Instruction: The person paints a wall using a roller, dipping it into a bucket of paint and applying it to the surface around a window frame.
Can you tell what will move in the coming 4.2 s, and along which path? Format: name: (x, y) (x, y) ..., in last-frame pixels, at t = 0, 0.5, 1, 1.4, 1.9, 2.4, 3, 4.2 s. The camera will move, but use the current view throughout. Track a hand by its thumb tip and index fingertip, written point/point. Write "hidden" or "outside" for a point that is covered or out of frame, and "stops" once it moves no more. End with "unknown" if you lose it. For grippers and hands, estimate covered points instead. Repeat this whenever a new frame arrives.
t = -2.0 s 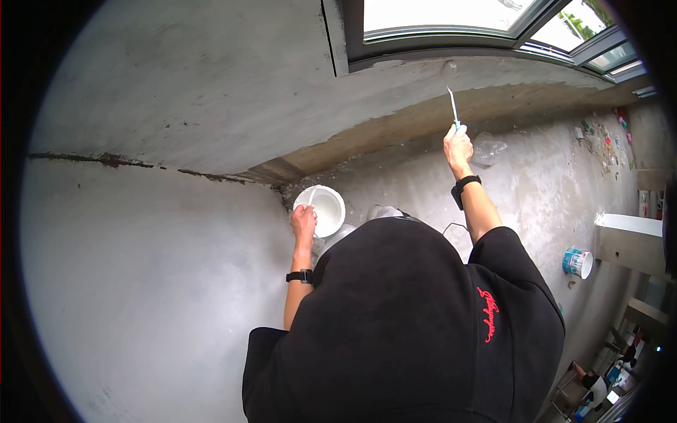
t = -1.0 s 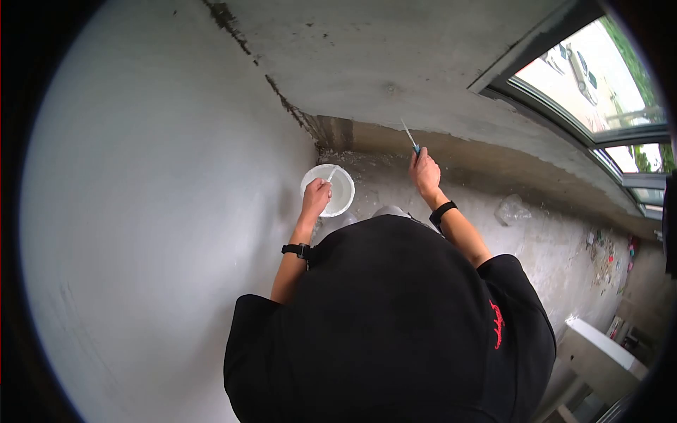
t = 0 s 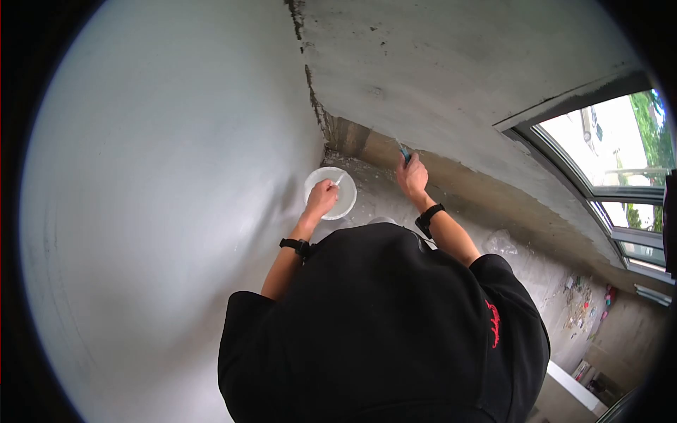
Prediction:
white paint bucket: (332, 194) (369, 192) (384, 190) (379, 188) (373, 178) (370, 184) (375, 190) (382, 179)
small paint roller with blue handle: (398, 143) (491, 184) (517, 197) (459, 186) (416, 188) (405, 199) (399, 205) (400, 193)
left hand: (336, 186)/(336, 191) (370, 183)/(369, 188) (383, 181)/(380, 185) (375, 172)/(372, 176) (372, 165)/(368, 169) (371, 172)/(368, 173) (373, 175)/(370, 177) (384, 165)/(380, 172)
right hand: (401, 156)/(409, 162) (485, 203)/(486, 211) (503, 210)/(503, 219) (461, 215)/(462, 221) (426, 214)/(431, 220) (418, 220)/(422, 219) (412, 226)/(412, 220) (409, 206)/(416, 206)

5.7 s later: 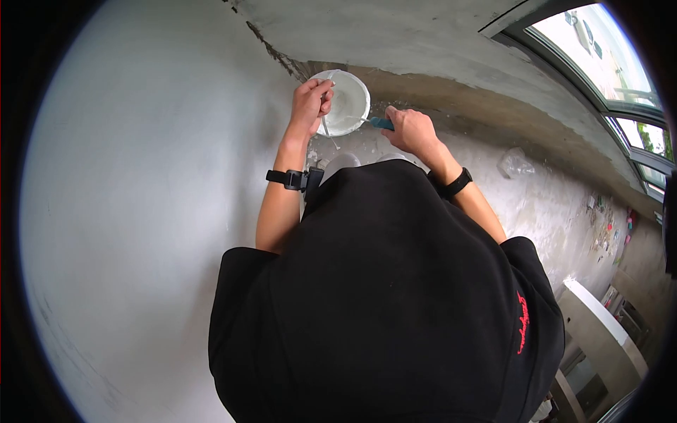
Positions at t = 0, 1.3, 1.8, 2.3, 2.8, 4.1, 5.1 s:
small paint roller with blue handle: (361, 118) (367, 111) (371, 108) (378, 103) (378, 93) stops
right hand: (386, 129)/(394, 122) (389, 126)/(403, 125) (400, 128)/(413, 124) (406, 125)/(420, 122) (407, 115)/(422, 115) stops

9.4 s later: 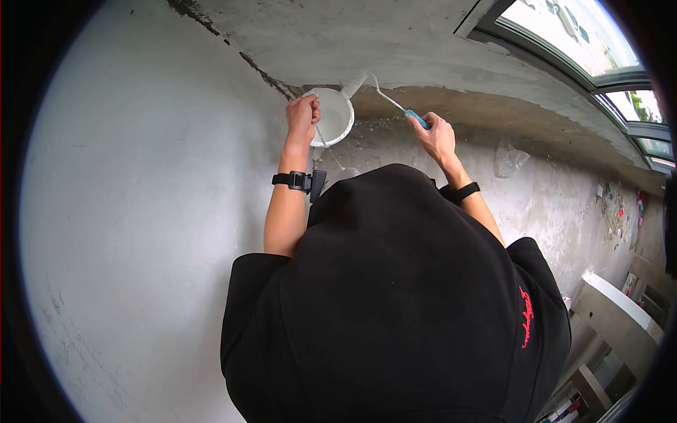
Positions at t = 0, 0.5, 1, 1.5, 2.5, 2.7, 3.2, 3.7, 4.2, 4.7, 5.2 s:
white paint bucket: (326, 117) (322, 117) (313, 113) (314, 114) (303, 119) (305, 118) (311, 118) (314, 119) (329, 116) (345, 110) (319, 116)
small paint roller with blue handle: (386, 97) (401, 98) (376, 47) (340, 9) outside outside outside (352, 26) (408, 49) (449, 41) outside
left hand: (315, 96)/(314, 99) (312, 96)/(309, 101) (307, 98)/(308, 105) (307, 101)/(308, 107) (300, 106)/(301, 111) (304, 106)/(304, 112) (311, 106)/(310, 112) (314, 107)/(315, 112) (330, 107)/(330, 112) (345, 101)/(345, 106) (323, 103)/(326, 108)
right hand: (410, 119)/(424, 124) (422, 119)/(430, 130) (402, 76)/(415, 81) (360, 41)/(368, 41) outside/(313, 5) outside outside (365, 58)/(369, 68) (419, 76)/(424, 86) (455, 72)/(460, 81) (389, 9)/(398, 16)

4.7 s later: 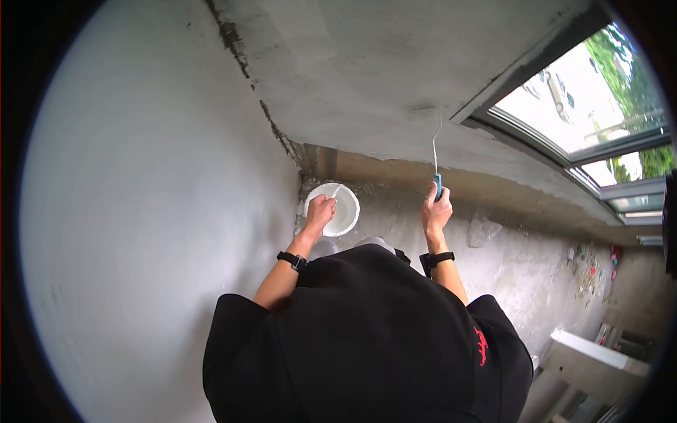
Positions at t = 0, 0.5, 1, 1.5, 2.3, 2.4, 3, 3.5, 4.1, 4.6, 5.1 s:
white paint bucket: (333, 209) (311, 211) (317, 208) (324, 209) (315, 210) (317, 210) (313, 214) (299, 216) (310, 211) (326, 209) (321, 219)
small paint roller with blue handle: (435, 151) (372, 96) (390, 117) (429, 151) (377, 132) (393, 141) (376, 150) (312, 116) (403, 147) (442, 148) (484, 94)
left hand: (334, 201)/(334, 206) (315, 200)/(317, 205) (318, 198)/(319, 204) (327, 198)/(327, 202) (317, 199)/(317, 205) (319, 200)/(319, 205) (317, 202)/(317, 207) (303, 203)/(305, 208) (311, 199)/(312, 204) (325, 197)/(323, 205) (318, 204)/(318, 211)
right hand: (434, 184)/(437, 190) (384, 132)/(391, 137) (400, 149)/(407, 155) (434, 183)/(440, 190) (387, 156)/(396, 162) (402, 168)/(411, 176) (390, 177)/(400, 181) (332, 139)/(344, 138) (416, 175)/(422, 180) (436, 183)/(433, 189) (472, 140)/(457, 148)

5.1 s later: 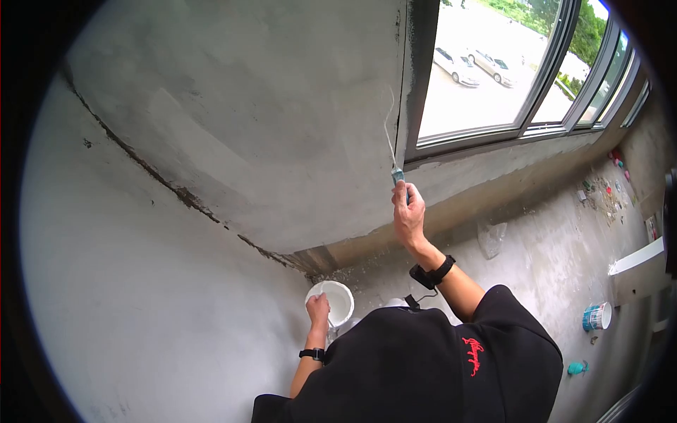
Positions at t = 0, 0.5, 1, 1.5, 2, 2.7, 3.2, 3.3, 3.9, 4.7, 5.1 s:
white paint bucket: (331, 304) (330, 303) (335, 304) (336, 301) (336, 303) (330, 305) (324, 308) (322, 309) (313, 315) stops
small paint roller with blue handle: (389, 141) (392, 110) (388, 198) (392, 184) (378, 69) (360, 86) (372, 174) (369, 167) (247, 152) (272, 197) (309, 222)
left hand: (324, 293)/(326, 299) (323, 296)/(325, 301) (326, 294)/(326, 300) (327, 292)/(326, 297) (328, 293)/(328, 299) (322, 295)/(324, 299) (318, 298)/(319, 302) (318, 299)/(319, 304) (308, 307)/(311, 311) (301, 311)/(304, 316) (302, 309)/(306, 313)
right hand: (399, 184)/(395, 195) (398, 159)/(391, 175) (399, 229)/(398, 244) (406, 219)/(403, 238) (400, 115)/(396, 144) (371, 127)/(372, 151) (378, 206)/(382, 222) (375, 202)/(378, 219) (274, 192)/(285, 203) (289, 231)/(298, 235) (323, 250)/(329, 252)

